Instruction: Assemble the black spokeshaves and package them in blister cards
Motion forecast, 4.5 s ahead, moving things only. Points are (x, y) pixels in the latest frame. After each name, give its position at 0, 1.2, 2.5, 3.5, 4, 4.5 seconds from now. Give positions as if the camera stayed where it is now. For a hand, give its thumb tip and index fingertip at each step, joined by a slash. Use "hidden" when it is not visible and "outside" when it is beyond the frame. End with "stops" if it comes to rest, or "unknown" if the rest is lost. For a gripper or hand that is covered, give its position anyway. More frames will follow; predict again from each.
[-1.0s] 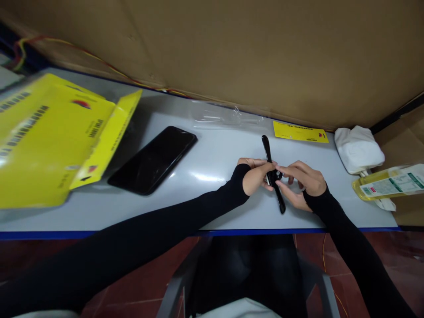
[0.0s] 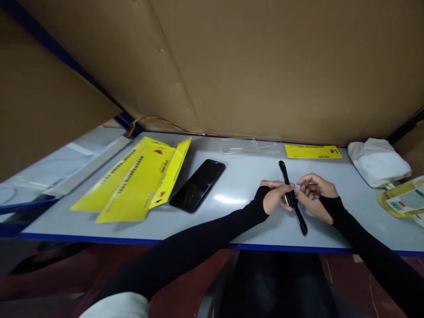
black spokeshave: (292, 197) (295, 188) (298, 186) (295, 198) (293, 201) (285, 204)
clear plastic blister: (246, 146) (246, 146) (290, 189) (289, 201) (290, 204) (279, 209)
yellow backing card: (313, 152) (313, 152) (313, 152) (313, 152) (321, 144) (331, 135)
left hand: (295, 185)/(295, 190) (300, 184)/(296, 181) (303, 186)/(284, 181) (303, 191)/(297, 181) (304, 194)/(294, 185) unknown
right hand: (292, 192)/(299, 188) (297, 197)/(282, 186) (294, 185)/(290, 167) (310, 164)/(316, 162) unknown

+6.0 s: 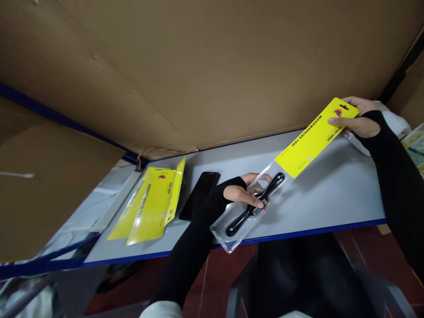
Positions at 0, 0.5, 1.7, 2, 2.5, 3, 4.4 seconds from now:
yellow backing card: (316, 138) (321, 135) (317, 138) (315, 141) (304, 148) (315, 137) (318, 138)
right hand: (325, 124)/(336, 108) (327, 121)/(340, 106) (326, 124)/(337, 109) (322, 124)/(331, 113) (313, 129)/(322, 117) (323, 121)/(334, 109) (327, 123)/(339, 108)

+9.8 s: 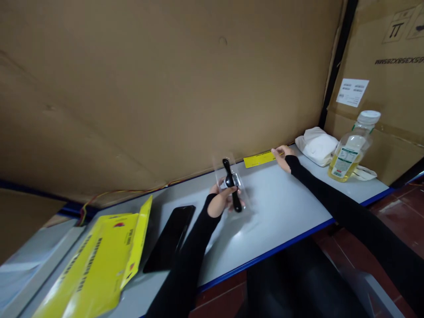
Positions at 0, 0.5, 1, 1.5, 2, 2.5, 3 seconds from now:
black spokeshave: (232, 185) (250, 193) (253, 187) (257, 179) (270, 178) (282, 167) (290, 175)
clear plastic blister: (230, 185) (240, 181) (221, 163) (207, 177) stops
yellow backing card: (262, 158) (271, 154) stops
black smartphone: (170, 238) (170, 238) (170, 238) (170, 238) (177, 225) (173, 233) (173, 233)
yellow carded blister pack: (137, 240) (137, 240) (137, 240) (137, 240) (137, 240) (140, 220) (240, 188)
left hand: (240, 185)/(233, 177) (243, 190)/(239, 175) (205, 181)/(212, 169) (184, 190)/(174, 183) (192, 227)/(172, 217) (147, 240)/(142, 234) (237, 196)/(237, 178)
right hand: (266, 152)/(270, 155) (243, 177)/(244, 187) (246, 184)/(251, 183) (260, 185)/(262, 180) (271, 182)/(278, 178) (273, 176)/(287, 167) (242, 172)/(246, 172)

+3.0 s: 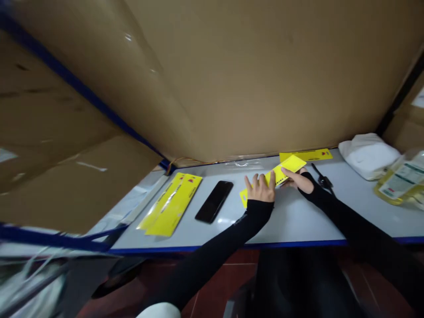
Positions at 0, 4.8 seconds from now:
yellow carded blister pack: (274, 179) (307, 156)
right hand: (277, 166)/(280, 168) (297, 185)/(302, 185)

